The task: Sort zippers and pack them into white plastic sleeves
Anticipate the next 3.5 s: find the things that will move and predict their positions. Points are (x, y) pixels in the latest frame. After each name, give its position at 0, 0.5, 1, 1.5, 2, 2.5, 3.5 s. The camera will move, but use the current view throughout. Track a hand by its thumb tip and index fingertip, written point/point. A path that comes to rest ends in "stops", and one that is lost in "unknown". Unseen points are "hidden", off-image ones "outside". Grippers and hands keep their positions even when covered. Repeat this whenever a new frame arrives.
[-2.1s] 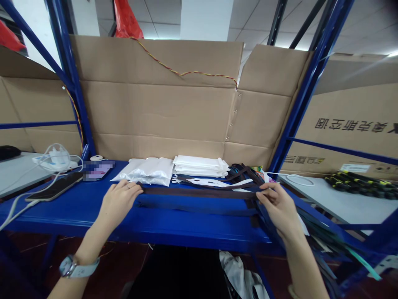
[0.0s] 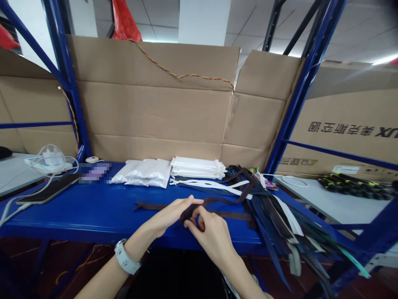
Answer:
dark brown zipper: (218, 200) (211, 198) (209, 199) (197, 206) (179, 197) (173, 202) (190, 207)
left hand: (192, 197)/(202, 202) (192, 212)/(193, 207) (186, 215)/(184, 220) (164, 205)/(161, 211) (122, 189)/(118, 194) (165, 204)/(164, 208) (180, 208)/(176, 211)
right hand: (191, 220)/(195, 221) (195, 219)/(194, 222) (192, 219)/(192, 224) (210, 208)/(210, 215) (239, 203)/(241, 209) (217, 202)/(219, 218) (223, 205)/(229, 205)

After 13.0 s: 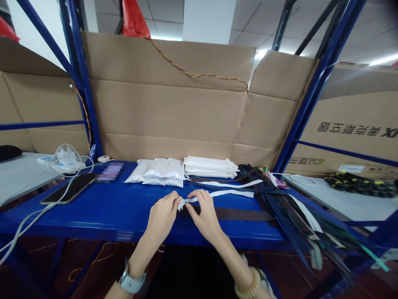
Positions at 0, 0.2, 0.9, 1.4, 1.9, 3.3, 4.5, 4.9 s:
white zipper: (216, 194) (219, 192) (224, 187) (223, 194) (189, 194) (171, 204) (188, 202) (211, 197)
left hand: (180, 198)/(179, 206) (183, 200)/(182, 208) (188, 201)/(188, 205) (174, 194)/(171, 199) (139, 184)/(136, 189) (205, 223)/(209, 225) (175, 197)/(173, 202) (148, 191)/(144, 200)
right hand: (190, 203)/(188, 200) (188, 206)/(188, 207) (191, 205)/(192, 209) (198, 202)/(197, 205) (244, 203)/(243, 206) (220, 224)/(229, 227) (235, 219)/(242, 220) (273, 202)/(283, 201)

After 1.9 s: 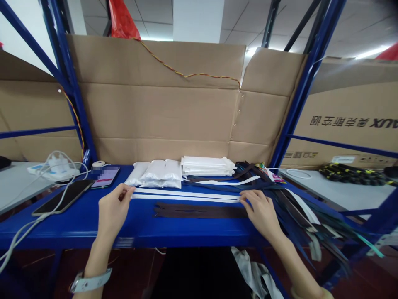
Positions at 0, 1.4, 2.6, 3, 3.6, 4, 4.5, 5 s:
white zipper: (187, 196) (169, 208) (186, 205) (209, 198) (207, 214) (207, 206) stops
navy blue zipper: hidden hidden hidden hidden hidden (227, 189) (232, 188) (234, 201)
left hand: (135, 189)/(132, 195) (204, 225)/(208, 227) (173, 200)/(171, 205) (144, 196)/(141, 205) (162, 211)/(154, 219) (168, 209)/(167, 212) (170, 208)/(169, 213) (183, 203)/(182, 219)
right hand: (242, 201)/(242, 204) (219, 224)/(229, 227) (234, 219)/(241, 220) (271, 199)/(280, 197) (244, 217)/(244, 221) (232, 211)/(232, 214) (204, 186)/(205, 187) (214, 200)/(213, 203)

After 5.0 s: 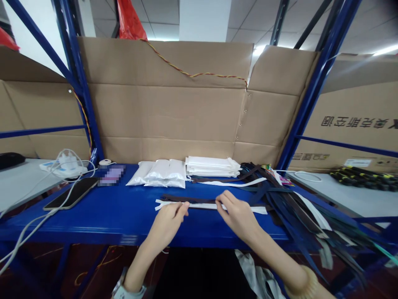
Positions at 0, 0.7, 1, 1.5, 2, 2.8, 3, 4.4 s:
navy blue zipper: (239, 202) (232, 210) (232, 207) (238, 212) (227, 215) (200, 209) (192, 214) (202, 206)
left hand: (187, 202)/(187, 218) (194, 212)/(197, 212) (190, 208)/(193, 209) (213, 225)/(221, 229) (204, 216)/(208, 218) (144, 188)/(143, 184) (167, 193)/(168, 191) (186, 202)/(185, 209)
right hand: (219, 201)/(218, 203) (220, 226)/(213, 215) (222, 224)/(216, 213) (219, 228)/(219, 235) (232, 221)/(233, 227) (253, 210)/(255, 216) (240, 215)/(243, 224) (255, 206)/(257, 201)

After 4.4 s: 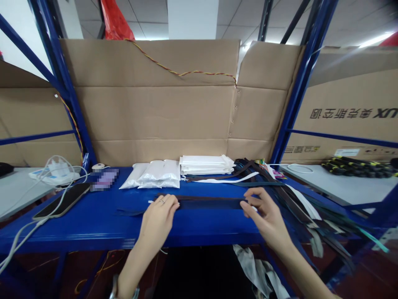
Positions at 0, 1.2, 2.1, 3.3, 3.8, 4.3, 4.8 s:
navy blue zipper: (193, 205) (203, 209) stops
dark brown zipper: (221, 177) (221, 177) (220, 175) (204, 196) (219, 193) (231, 193) (207, 200)
left hand: (177, 203)/(177, 210) (154, 200)/(153, 204) (165, 202)/(164, 208) (204, 228)/(207, 234) (208, 228)/(200, 232) (199, 220)/(195, 229) (143, 195)/(143, 199)
right hand: (243, 202)/(246, 197) (212, 185)/(207, 179) (198, 177)/(197, 178) (207, 230)/(212, 238) (207, 238)/(212, 238) unknown

